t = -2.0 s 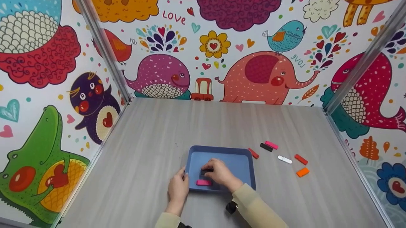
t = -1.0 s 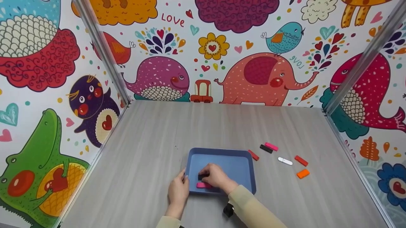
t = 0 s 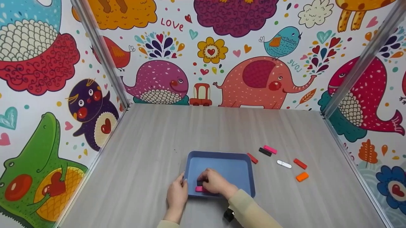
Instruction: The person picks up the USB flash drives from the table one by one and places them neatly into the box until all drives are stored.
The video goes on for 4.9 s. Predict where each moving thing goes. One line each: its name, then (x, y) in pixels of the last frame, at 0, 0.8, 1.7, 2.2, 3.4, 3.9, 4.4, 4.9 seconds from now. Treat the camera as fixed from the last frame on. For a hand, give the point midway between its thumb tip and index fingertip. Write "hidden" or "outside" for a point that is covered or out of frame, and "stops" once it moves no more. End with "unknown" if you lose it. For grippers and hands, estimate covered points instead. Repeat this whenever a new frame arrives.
right hand: (200, 185) (201, 185) (203, 184) (207, 181) (225, 170) (237, 163) (250, 155) (254, 157)

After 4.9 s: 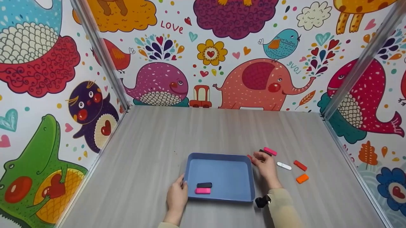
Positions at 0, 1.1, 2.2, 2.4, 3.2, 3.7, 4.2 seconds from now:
red USB flash drive: (252, 159) (252, 159) (253, 158) (252, 158) (252, 158) (255, 155) (253, 151)

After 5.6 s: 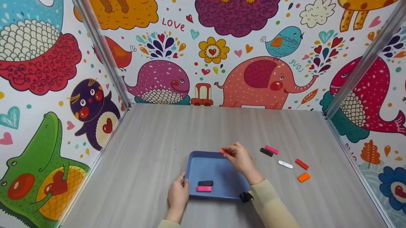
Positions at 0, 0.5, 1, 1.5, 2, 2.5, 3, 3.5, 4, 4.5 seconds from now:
red USB flash drive: (225, 153) (213, 158) (207, 166) (205, 175) (205, 176) (205, 178) (204, 181) (205, 180) (208, 177) (208, 177)
right hand: (223, 156) (212, 161) (205, 170) (203, 177) (202, 180) (202, 180) (202, 182) (202, 181) (205, 178) (210, 173)

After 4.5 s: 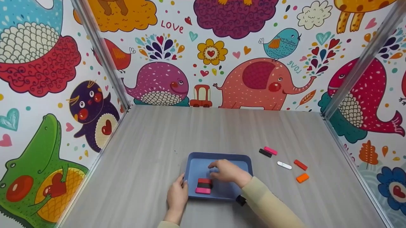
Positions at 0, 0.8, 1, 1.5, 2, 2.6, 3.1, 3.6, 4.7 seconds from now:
blue plastic tray: (220, 176) (220, 176) (220, 176) (220, 176) (220, 174) (219, 165) stops
left hand: (185, 181) (185, 181) (185, 180) (185, 181) (185, 178) (187, 168) stops
right hand: (209, 174) (235, 162) (244, 161) (271, 163) (294, 166) (303, 173) (302, 175) (297, 178) (297, 179)

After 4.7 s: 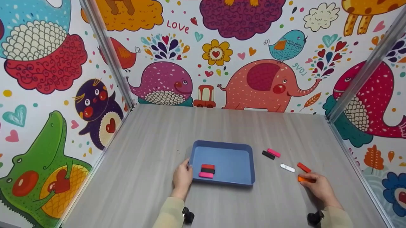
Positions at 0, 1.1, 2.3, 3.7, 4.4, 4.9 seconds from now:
orange USB flash drive: (304, 179) (303, 178) (281, 159) (229, 138) (212, 147) (208, 156)
right hand: (300, 182) (300, 181) (278, 162) (225, 142) (208, 151) (205, 159)

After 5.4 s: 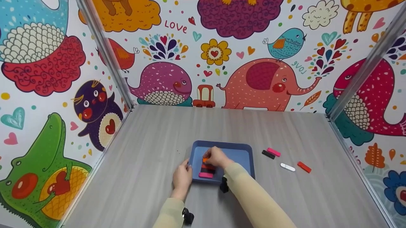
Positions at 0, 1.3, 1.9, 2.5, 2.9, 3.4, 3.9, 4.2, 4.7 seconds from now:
right hand: (204, 163) (204, 165) (204, 162) (205, 161) (208, 160) (214, 156) (227, 151) (235, 148) (256, 146)

